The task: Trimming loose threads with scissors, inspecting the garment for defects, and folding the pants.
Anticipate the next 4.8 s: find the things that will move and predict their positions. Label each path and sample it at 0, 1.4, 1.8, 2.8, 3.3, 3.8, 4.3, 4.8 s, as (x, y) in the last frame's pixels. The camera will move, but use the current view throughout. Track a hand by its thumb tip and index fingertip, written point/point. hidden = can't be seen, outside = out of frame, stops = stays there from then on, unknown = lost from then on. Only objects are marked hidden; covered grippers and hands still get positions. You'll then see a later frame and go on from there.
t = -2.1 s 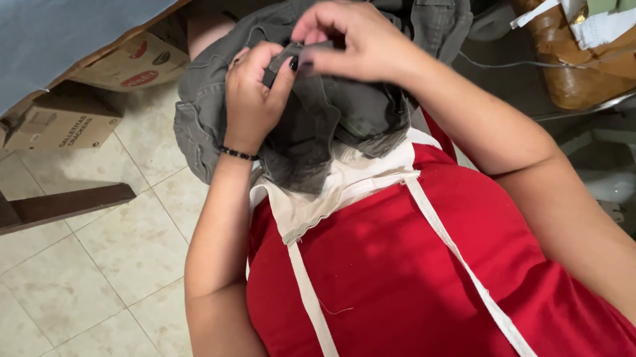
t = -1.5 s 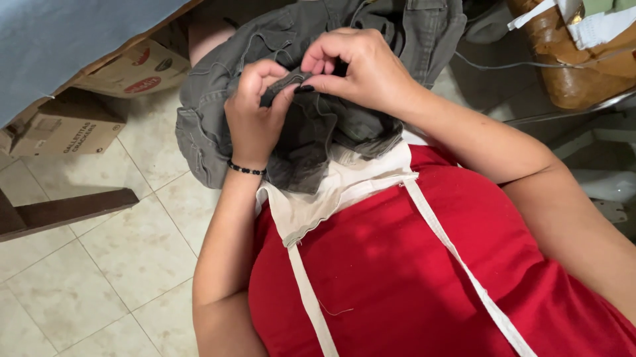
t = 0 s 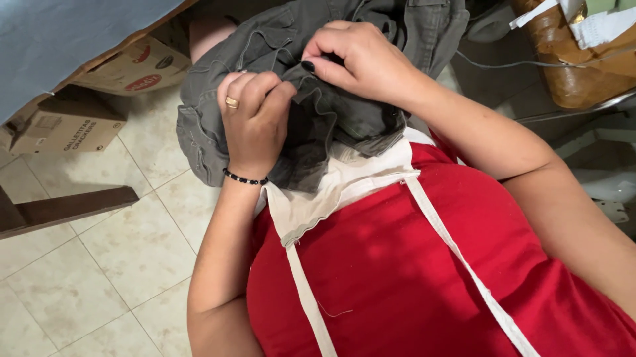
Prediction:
dark gray cargo pants: (313, 99) (313, 97) (313, 98) (301, 91) (313, 88) (313, 96) (312, 103) (313, 102)
left hand: (281, 81)/(292, 91) (286, 75)/(286, 70) (290, 82)/(291, 76) (292, 50)/(287, 52) (296, 52)/(291, 51) (295, 88)/(294, 88) (294, 92)/(295, 96) (290, 89)/(298, 79)
right hand: (311, 61)/(311, 58) (297, 71)/(298, 66) (299, 68)/(305, 68) (322, 101)/(323, 101) (356, 128)/(349, 127) (318, 72)/(313, 73) (305, 85)/(305, 78) (308, 76)/(310, 76)

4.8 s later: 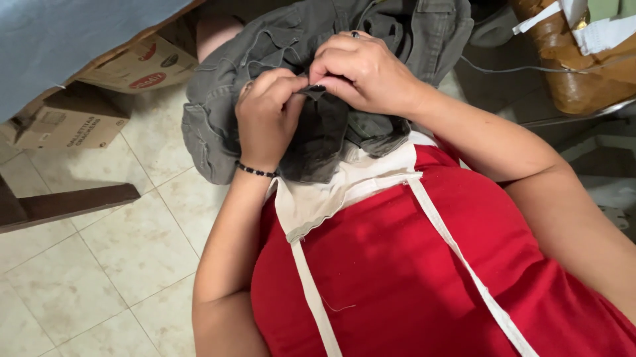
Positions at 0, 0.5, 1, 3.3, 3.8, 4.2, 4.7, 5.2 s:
dark gray cargo pants: (320, 104) (336, 83) (312, 77) (294, 98) (308, 70) (309, 78) (305, 70) (302, 62)
left hand: (297, 90)/(305, 81) (328, 50)/(331, 37) (309, 53)/(312, 43) (286, 62)/(287, 54) (288, 59)/(291, 48) (290, 62)/(289, 53) (290, 46)/(290, 43) (287, 47)/(288, 40)
right hand: (316, 78)/(317, 78) (342, 35)/(341, 31) (321, 47)/(320, 40) unknown

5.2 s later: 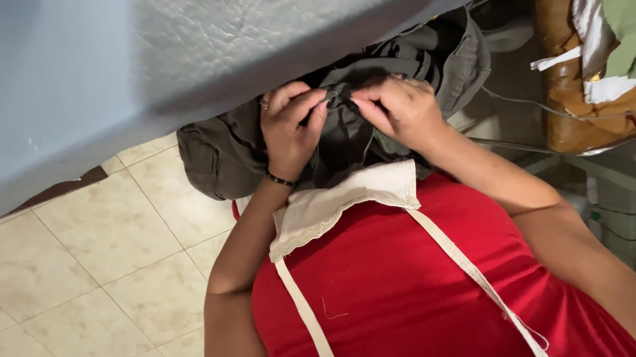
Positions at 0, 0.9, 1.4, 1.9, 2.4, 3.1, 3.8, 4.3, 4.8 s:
dark gray cargo pants: (340, 119) (346, 126) (348, 122) (346, 127) (346, 136) (345, 136) (358, 126) (342, 119) (345, 116)
small metal pin: hidden hidden (344, 99) (342, 104) (341, 113) (345, 113) (348, 129) (352, 142) (352, 142)
left hand: (324, 98)/(326, 90) (334, 100)/(334, 108) (329, 103)/(338, 92) (325, 107)/(340, 100) (329, 115)/(338, 108) (335, 111)/(342, 112) (341, 130)/(348, 122) (312, 143)/(326, 133) (330, 129)/(327, 141)
right hand: (355, 99)/(359, 97) (356, 104)/(365, 109) (358, 91)/(355, 90) (352, 106)/(357, 102) (349, 113)/(353, 108) (351, 112)/(356, 110) (387, 132)/(381, 124) (375, 138)/(369, 133) (378, 143)/(369, 136)

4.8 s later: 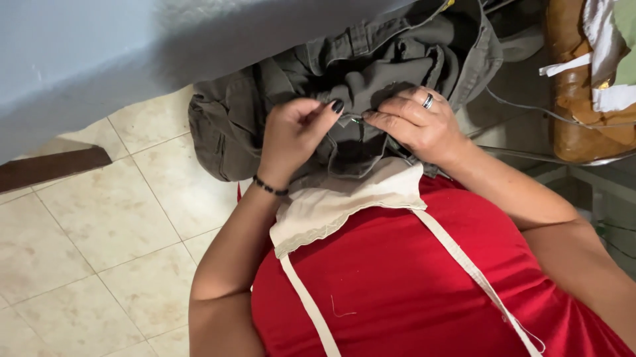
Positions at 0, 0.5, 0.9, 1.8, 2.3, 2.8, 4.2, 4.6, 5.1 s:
dark gray cargo pants: (348, 99) (342, 95) (315, 95) (320, 97) (296, 94) (302, 103) stops
left hand: (332, 110)/(328, 124) (341, 114)/(316, 137) (330, 105)/(328, 115) (308, 118)/(309, 99) (353, 103)/(353, 106) outside unknown
right hand: (379, 122)/(370, 118) (374, 79)/(378, 76) (347, 49)/(339, 46) (342, 68)/(326, 44) (377, 62)/(348, 49) (388, 63)/(363, 35) (362, 104)/(339, 95) (365, 112)/(350, 106) (386, 118)/(375, 113)

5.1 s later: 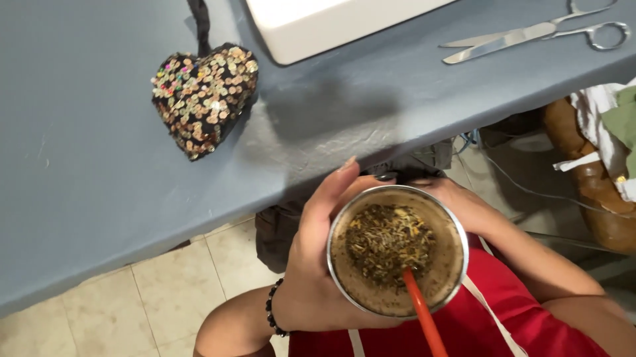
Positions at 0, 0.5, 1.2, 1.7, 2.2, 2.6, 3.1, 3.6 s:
mate cup with red straw: (396, 250) (382, 259) (253, 243) outside outside stops
left hand: (403, 322)/(345, 165) (389, 333)/(334, 173) (272, 289)/(174, 165) outside outside/(7, 123) outside outside (318, 61)/(336, 64)
right hand: (406, 215)/(398, 211) (404, 213)/(396, 209) (399, 210)/(387, 203) (396, 207)/(380, 197) (444, 198)/(419, 183) outside outside outside

